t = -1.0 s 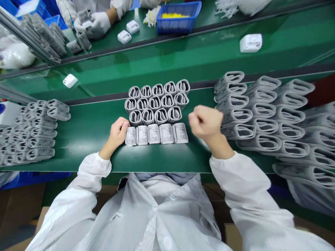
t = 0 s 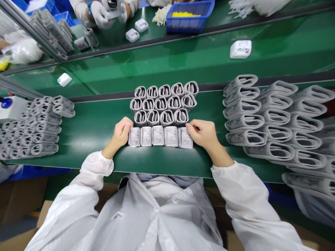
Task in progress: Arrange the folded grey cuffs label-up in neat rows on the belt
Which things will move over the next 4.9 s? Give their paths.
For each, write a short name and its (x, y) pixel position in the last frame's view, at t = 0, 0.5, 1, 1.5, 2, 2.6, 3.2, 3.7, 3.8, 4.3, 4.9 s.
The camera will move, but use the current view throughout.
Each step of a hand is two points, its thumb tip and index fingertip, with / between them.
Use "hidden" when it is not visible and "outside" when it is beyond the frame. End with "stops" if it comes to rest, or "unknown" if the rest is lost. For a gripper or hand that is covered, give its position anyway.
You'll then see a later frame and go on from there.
right hand: (186, 124)/(192, 133) (189, 124)/(197, 133) (189, 123)/(198, 133) (190, 123)/(197, 134) stops

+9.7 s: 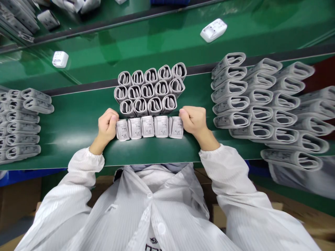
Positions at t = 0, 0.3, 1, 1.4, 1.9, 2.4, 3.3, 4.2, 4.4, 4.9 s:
batch of folded grey cuffs: (149, 103) (149, 103) (149, 103) (149, 103) (149, 103) (149, 102) (143, 114) (155, 88) (161, 65) (163, 57)
left hand: (115, 115)/(117, 124) (115, 115)/(117, 124) (114, 115)/(116, 124) (110, 116)/(113, 124) (112, 115)/(114, 123) (114, 115)/(115, 123) (119, 134)/(114, 115) (132, 85)/(131, 67) (138, 66)/(137, 46) (147, 88)/(136, 56)
right hand: (180, 109)/(188, 121) (180, 109)/(188, 120) (181, 109)/(189, 120) (178, 109)/(189, 120) (182, 110)/(189, 120) (180, 109)/(188, 119) (157, 103)/(157, 88) (174, 85)/(184, 64) (181, 67)/(189, 50) (156, 99)/(182, 70)

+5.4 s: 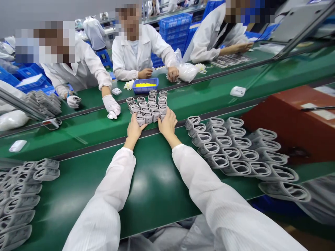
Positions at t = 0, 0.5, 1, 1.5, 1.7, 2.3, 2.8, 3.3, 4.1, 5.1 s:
batch of folded grey cuffs: (148, 108) (118, 122) stops
batch of folded grey cuffs: (238, 151) (238, 151) (232, 147) (202, 152) (171, 152) (153, 170) (154, 180) (153, 183) (159, 173) (159, 172)
left hand: (147, 124)/(137, 112) (152, 134)/(145, 121) (198, 143)/(187, 128) (180, 145)/(180, 134) (153, 145)/(146, 131) (144, 167)/(150, 155) (128, 150)/(125, 140) (127, 159)/(127, 152) (141, 158)/(141, 152) (115, 160)/(125, 149)
right hand: (158, 118)/(167, 107) (165, 160)/(166, 145) (255, 150)/(258, 144) (207, 169)/(207, 153) (176, 198)/(174, 172) (163, 200)/(149, 191) (178, 175)/(175, 160) (174, 188)/(174, 186) (159, 211)/(151, 192) (172, 133)/(171, 136)

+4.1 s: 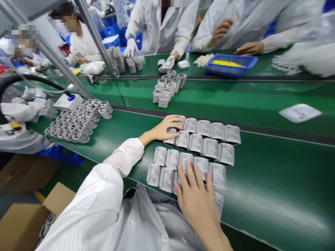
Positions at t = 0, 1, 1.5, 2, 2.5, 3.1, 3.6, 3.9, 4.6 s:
left hand: (179, 134)/(181, 130) (170, 113)/(177, 113) unknown
right hand: (175, 182)/(179, 163) (235, 128)/(229, 131) (233, 131)/(230, 131) (230, 131)/(228, 131) (227, 132)/(227, 123) stops

